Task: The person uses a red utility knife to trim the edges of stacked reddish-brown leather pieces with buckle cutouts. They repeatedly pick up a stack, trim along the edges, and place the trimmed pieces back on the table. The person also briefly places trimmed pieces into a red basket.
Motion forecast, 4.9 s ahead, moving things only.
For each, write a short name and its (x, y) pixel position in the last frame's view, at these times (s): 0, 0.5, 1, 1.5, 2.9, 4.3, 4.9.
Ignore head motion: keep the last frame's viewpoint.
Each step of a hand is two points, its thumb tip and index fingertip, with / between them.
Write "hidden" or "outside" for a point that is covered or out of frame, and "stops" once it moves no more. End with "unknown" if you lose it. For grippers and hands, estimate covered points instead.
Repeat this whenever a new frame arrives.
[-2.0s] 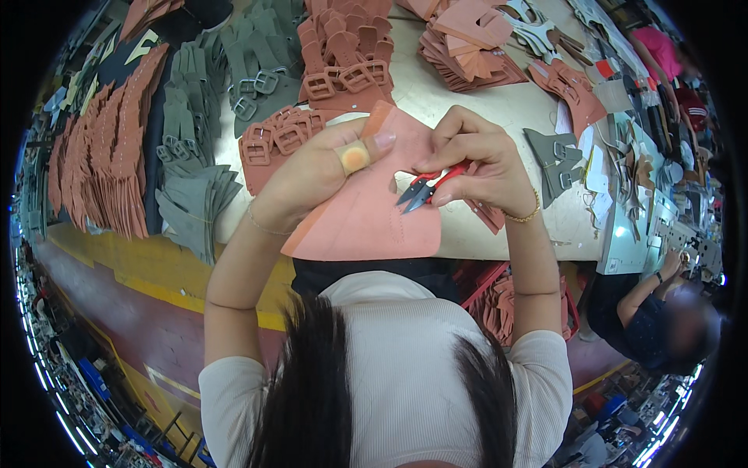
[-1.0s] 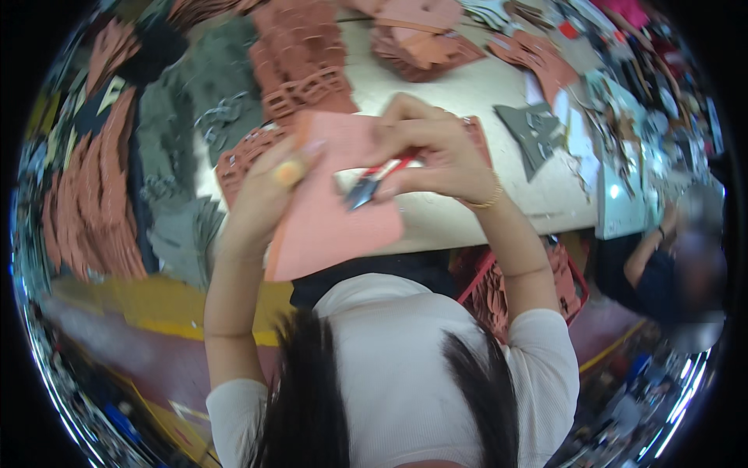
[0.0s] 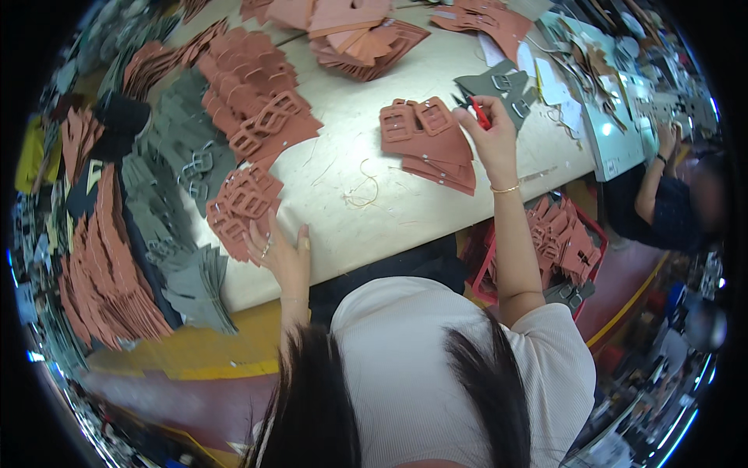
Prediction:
red thread snips: (477, 111) (467, 111) (417, 157) (429, 163) (365, 201) (374, 192) (374, 196)
stack of reddish-brown buckled leather pieces: (429, 143) (426, 143) (389, 162) (389, 169) (392, 155) stops
reddish-brown buckled leather piece: hidden hidden hidden (378, 190) (340, 208) (320, 223) (318, 223)
left hand: (304, 228)/(268, 211) (392, 143)/(360, 114) (370, 163)/(357, 144) (363, 208)/(343, 204) (343, 221)/(328, 197) (289, 215)/(290, 173) (305, 221)/(288, 177)
right hand: (455, 110)/(467, 104) (450, 107)/(452, 96) (399, 171)/(391, 126) (408, 163)/(404, 146) (368, 213)/(371, 192) (374, 208)/(375, 177) (369, 209)/(372, 183)

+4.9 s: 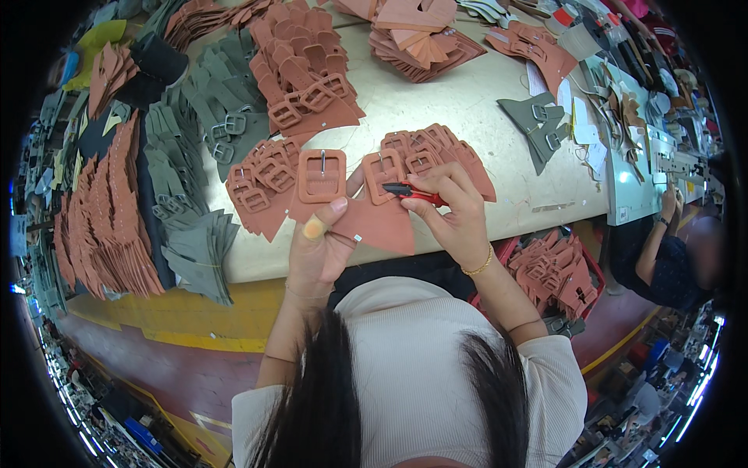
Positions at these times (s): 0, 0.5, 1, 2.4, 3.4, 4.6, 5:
red thread snips: (413, 193) (429, 178) (476, 162) (412, 186) (422, 169) (484, 144) (437, 180)
reddish-brown buckled leather piece: (353, 208) (352, 204) (348, 206) (338, 217) (316, 164) (288, 186) (314, 205)
left hand: (343, 202)/(329, 156) (337, 198)/(325, 152) (326, 189)/(325, 156) (349, 185)/(359, 178) (284, 152)/(323, 135) (281, 205)/(271, 182) (344, 222)/(316, 188)
right hand: (404, 205)/(413, 180) (406, 194)/(417, 177) (447, 156)/(445, 133) (417, 203)/(403, 177) (411, 181)/(417, 152) (464, 147)/(474, 142) (432, 183)/(444, 173)

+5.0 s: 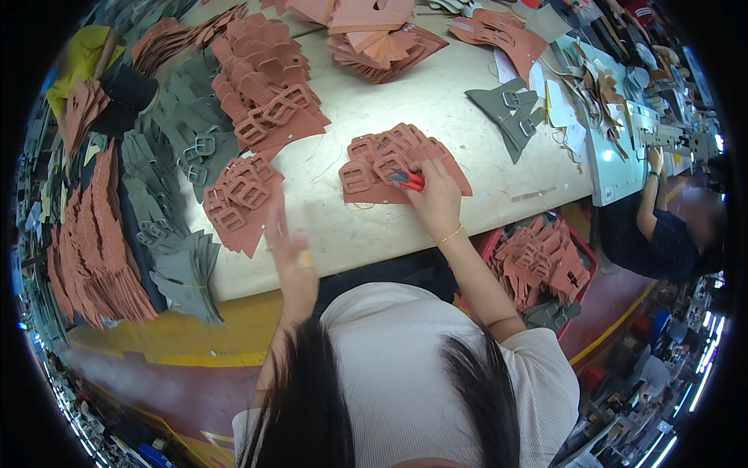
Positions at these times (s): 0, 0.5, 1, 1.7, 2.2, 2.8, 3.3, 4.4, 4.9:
red thread snips: (409, 180) (425, 171) (372, 177) (358, 183) (398, 188) (399, 154) (366, 182) (382, 181) (425, 192)
reddish-brown buckled leather piece: (376, 181) (380, 196) (350, 195) (343, 191) (339, 189) (334, 197) (310, 203) stops
left hand: (316, 233)/(287, 202) (342, 207)/(345, 184) (339, 204)/(326, 176) unknown
right hand: (404, 183)/(415, 172) (402, 181)/(413, 175) (372, 190)/(375, 161) (361, 195)/(363, 167) (354, 201)/(367, 181) (367, 170)/(364, 151) (360, 196)/(369, 170) (363, 189)/(373, 176) (368, 199)/(358, 180)

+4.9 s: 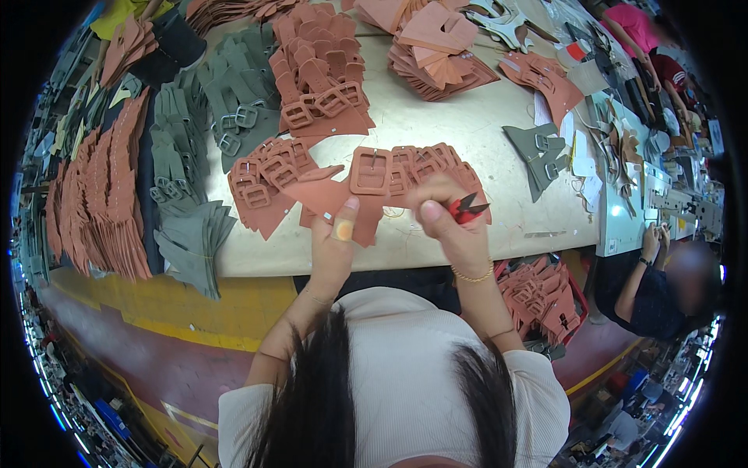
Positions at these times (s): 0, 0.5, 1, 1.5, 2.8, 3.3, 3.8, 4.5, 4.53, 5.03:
red thread snips: (465, 209) (441, 176) (413, 198) (411, 196) (407, 188) (410, 192) (411, 193) (411, 188) (412, 188) (437, 166)
reddish-brown buckled leather piece: (345, 197) (368, 204) (356, 219) (356, 220) (320, 170) (321, 173) (321, 175) (319, 179) (318, 179) (366, 190)
left hand: (352, 199)/(367, 187) (337, 206)/(347, 178) (353, 193)/(362, 182) (356, 190)/(361, 182) (270, 159)/(324, 128) (271, 168)/(318, 135) (268, 171)/(313, 140) (264, 171)/(310, 138) (264, 171)/(310, 138) (337, 174)/(363, 155)
right hand: (411, 205)/(406, 185) (402, 193)/(410, 190) (419, 217)/(408, 186) (420, 211)/(409, 186) (391, 203)/(408, 173) (394, 204)/(409, 176) (395, 204)/(408, 177) (398, 199)/(407, 174) (399, 198)/(408, 173) (436, 184)/(434, 150)

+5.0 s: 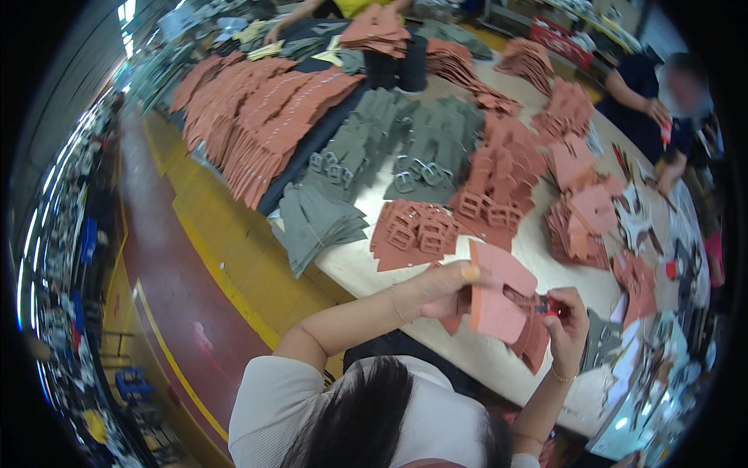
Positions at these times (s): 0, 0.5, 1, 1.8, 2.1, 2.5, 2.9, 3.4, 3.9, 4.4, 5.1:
red thread snips: (546, 307) (524, 307) (523, 312) (523, 311) (527, 305) (522, 290) (514, 292) (575, 300) (525, 322) (556, 318) (522, 312)
reddish-brown buckled leather piece: (498, 292) (492, 288) (492, 294) (489, 292) (487, 287) (484, 271) (484, 275) (448, 289) (457, 294) (466, 317) (466, 317)
reddish-brown buckled leather piece: hidden hidden hidden hidden hidden hidden hidden (512, 311) (512, 311) (509, 305) (472, 292)
left hand: (494, 271)/(507, 269) (500, 281)/(507, 281) (498, 283)/(502, 284) (498, 282)/(501, 284) (492, 272)/(495, 279) (492, 256)/(495, 264) (494, 255)/(495, 266) (440, 314)/(449, 276) (446, 330)/(454, 289) (484, 331)/(500, 311) (498, 304)/(499, 276)
right hand: (539, 317)/(550, 295) (513, 320)/(521, 297) (513, 322)/(519, 300) (513, 321)/(519, 300) (518, 317)/(526, 294) (518, 306)/(524, 280) (514, 302)/(518, 281) (570, 307)/(574, 291) (516, 325)/(528, 328) (539, 316)/(543, 306) (515, 321)/(534, 311)

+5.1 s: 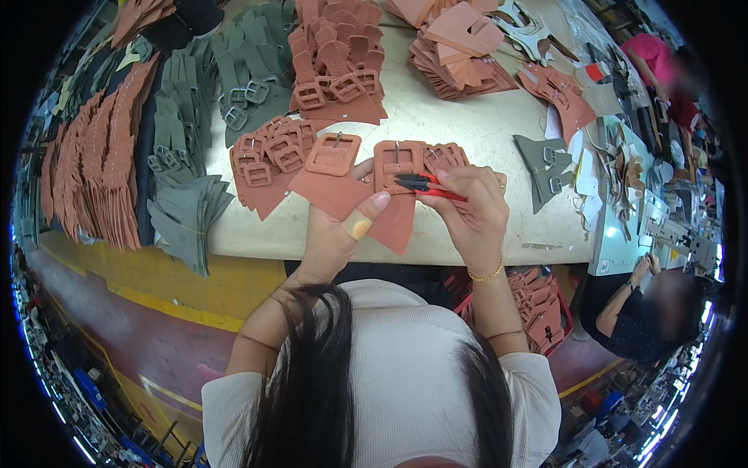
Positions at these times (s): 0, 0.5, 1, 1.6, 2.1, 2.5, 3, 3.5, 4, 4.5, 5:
red thread snips: (427, 185) (423, 185) (431, 184) (511, 204) (459, 183) (441, 162) (415, 176) (425, 152) (408, 170) (407, 167) (416, 180)
reddish-brown buckled leather piece: (359, 190) (361, 190) (358, 192) (358, 185) (401, 181) (360, 194) (354, 187) (358, 180) (323, 138) (329, 140) (375, 159)
left hand: (385, 194)/(375, 158) (388, 200)/(385, 166) (391, 198)/(384, 164) (377, 190)/(373, 162) (345, 181)/(329, 145) (345, 169)/(360, 173) (346, 154)/(360, 161) (339, 139)/(358, 146) (274, 138)/(300, 112) (281, 141)/(309, 115) (348, 99)/(379, 117)
right hand: (425, 198)/(442, 178) (421, 198)/(438, 177) (422, 195)/(438, 177) (454, 200)/(454, 185) (420, 202)/(419, 176) (428, 176)/(430, 140) (420, 190)/(409, 162) (427, 164)/(422, 141) (398, 186)/(417, 155) (399, 182)/(413, 160) (434, 195)/(419, 158)

